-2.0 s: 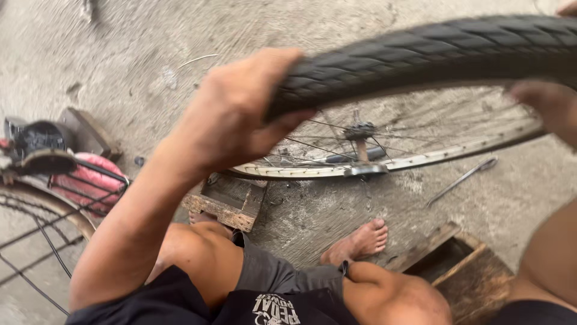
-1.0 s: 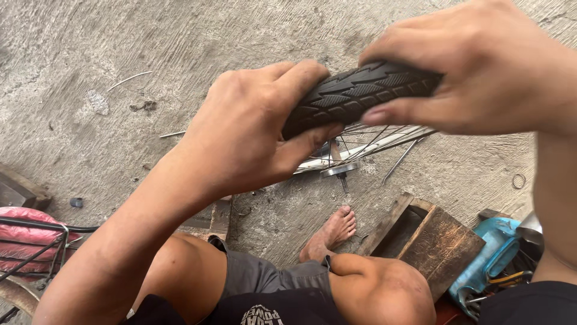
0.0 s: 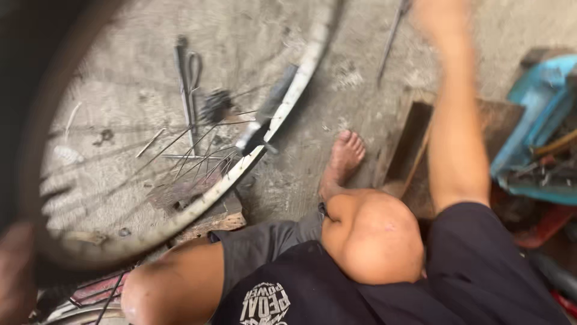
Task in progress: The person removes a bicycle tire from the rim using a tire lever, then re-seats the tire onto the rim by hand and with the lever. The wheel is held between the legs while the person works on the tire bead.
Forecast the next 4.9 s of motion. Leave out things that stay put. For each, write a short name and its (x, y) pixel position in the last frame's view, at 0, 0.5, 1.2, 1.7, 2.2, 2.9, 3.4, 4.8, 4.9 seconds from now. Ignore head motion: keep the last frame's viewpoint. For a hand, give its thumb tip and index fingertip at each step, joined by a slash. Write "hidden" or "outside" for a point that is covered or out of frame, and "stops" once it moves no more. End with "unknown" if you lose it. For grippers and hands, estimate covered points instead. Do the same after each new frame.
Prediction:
bicycle wheel with black tire: (185, 117) (182, 169) (160, 276) (170, 295) (144, 308) outside outside (113, 316) (107, 320)
metal tire lever: (392, 38) (383, 37) (260, 6) (273, 215) (195, 236) (144, 282) (134, 320) (197, 284) (195, 284)
left hand: (70, 200)/(43, 172) (102, 257)/(76, 233) outside/(155, 314) outside outside/(132, 311) outside/(59, 291) outside outside outside
right hand: (389, 21)/outside (354, 40)/(373, 30) (281, 31)/(248, 15) (298, 209)/(263, 226) (232, 244)/(182, 231) (188, 301)/(146, 270) outside/(132, 308) (291, 284)/(202, 270) (290, 284)/(194, 274)

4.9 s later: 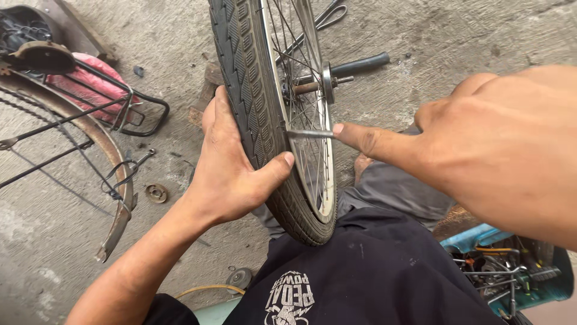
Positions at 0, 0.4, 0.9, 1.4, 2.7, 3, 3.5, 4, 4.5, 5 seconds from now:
bicycle wheel with black tire: (282, 99) (282, 101) (284, 101) (311, 99) (313, 99) (315, 95) (332, 92) (274, 97) (272, 95) (275, 90)
metal tire lever: (335, 134) (345, 119) (353, 130) (367, 158) (350, 147) (350, 157) (367, 172) (323, 146) (277, 161) (264, 150)
left hand: (286, 158)/(243, 78) (301, 157)/(270, 81) (302, 157)/(271, 79) (341, 173)/(304, 113) (326, 181)/(303, 120) (340, 194)/(328, 149) (356, 180)/(328, 121) (231, 166)/(227, 125) (207, 126)/(229, 112) (187, 104)/(231, 107)
right hand: (459, 163)/(359, 124) (462, 176)/(372, 118) (477, 148)/(365, 122) (462, 249)/(383, 145) (458, 211)/(365, 143) (443, 227)/(376, 154) (423, 230)/(392, 165) (383, 183)/(341, 145) (358, 197)/(279, 146) (334, 192)/(276, 135)

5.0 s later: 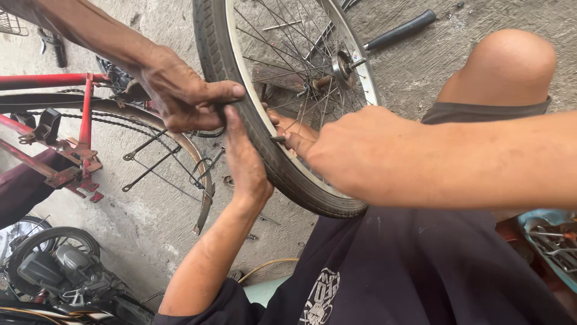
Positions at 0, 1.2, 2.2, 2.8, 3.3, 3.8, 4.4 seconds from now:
bicycle wheel with black tire: (293, 86) (314, 87) (322, 89) (327, 95) (339, 68) (309, 58) (312, 52)
metal tire lever: (283, 138) (368, 98) (454, 22) (474, 24) (512, 31) outside (555, 6)
left hand: (224, 111)/(262, 106) (258, 31)/(279, 56) (273, 38)/(299, 47) (294, 54)/(319, 56) outside/(302, 22) (212, 50)/(248, 67) (213, 78)/(230, 51)
right hand: (346, 167)/(293, 124) (376, 97)/(357, 67) (452, 32)/(453, 4) (454, 20)/outside (490, 13)/outside outside outside

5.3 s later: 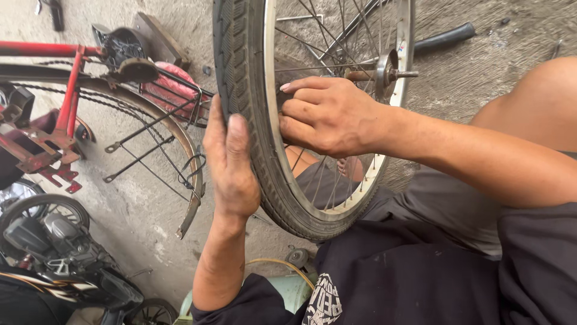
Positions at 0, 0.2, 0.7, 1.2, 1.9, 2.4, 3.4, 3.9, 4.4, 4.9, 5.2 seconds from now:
bicycle wheel with black tire: (320, 77) (316, 80) (306, 91) (308, 97) (324, 85) (324, 87) (291, 109) (271, 127) (300, 103) (314, 120) (317, 130)
left hand: (233, 120)/(241, 84) (250, 124)/(253, 106) (252, 173)/(242, 129) (255, 179)/(244, 150) (253, 103)/(233, 80) (245, 90)/(224, 72) (231, 113)/(220, 114) (215, 115)/(214, 117) (189, 119)/(225, 107) (218, 166)/(257, 162) (231, 187)/(258, 182)
right hand: (289, 139)/(284, 124) (294, 145)/(281, 132) (285, 148)/(271, 143) (281, 163)/(271, 154) (364, 38)/(374, 7) (369, 70)/(354, 41) unknown

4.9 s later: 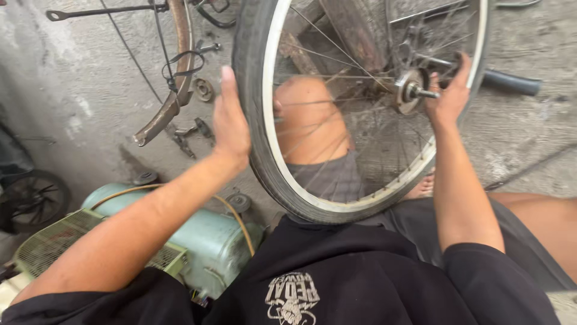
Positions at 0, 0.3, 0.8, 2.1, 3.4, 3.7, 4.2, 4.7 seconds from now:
bicycle wheel with black tire: (365, 81) (361, 95) (368, 99) (363, 79) (374, 78) (367, 82) (362, 89) (365, 95)
left hand: (221, 72)/(270, 94) (227, 110)/(258, 119) (252, 159)/(249, 119) (281, 118)/(273, 106) (298, 120)/(290, 100) (296, 122)/(282, 99) (272, 139)/(285, 117) (282, 140)/(250, 93)
right hand: (433, 58)/(469, 23) (429, 62)/(462, 27) (437, 67)/(463, 31) (434, 79)/(452, 39) (318, 127)/(316, 105) (320, 126)/(317, 106) (328, 135)/(320, 115) (324, 137)/(319, 128)

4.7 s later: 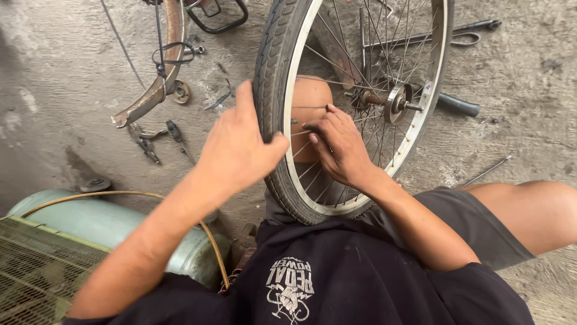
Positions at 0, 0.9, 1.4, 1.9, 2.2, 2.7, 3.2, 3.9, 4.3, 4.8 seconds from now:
bicycle wheel with black tire: (353, 95) (356, 101) (360, 89) (363, 79) (379, 90) (401, 193) (359, 227) (336, 237) (355, 232) (383, 230)
metal tire lever: (485, 172) (485, 172) (485, 172) (485, 172) (485, 172) hidden hidden hidden (530, 233) (449, 263)
box-shaped brown wooden stool: hidden hidden (413, 266) (442, 267) (457, 267) hidden hidden hidden hidden hidden
left hand: (276, 130)/(248, 83) (255, 126)/(229, 78) unknown
right hand: (312, 135)/(308, 126) (309, 151)/(306, 130) (438, 260)/(452, 268) (458, 249)/(463, 258) (450, 246)/(459, 249) (463, 222)/(468, 217) (461, 201)/(463, 188) (567, 230)/outside outside/(550, 315) outside/(483, 300)

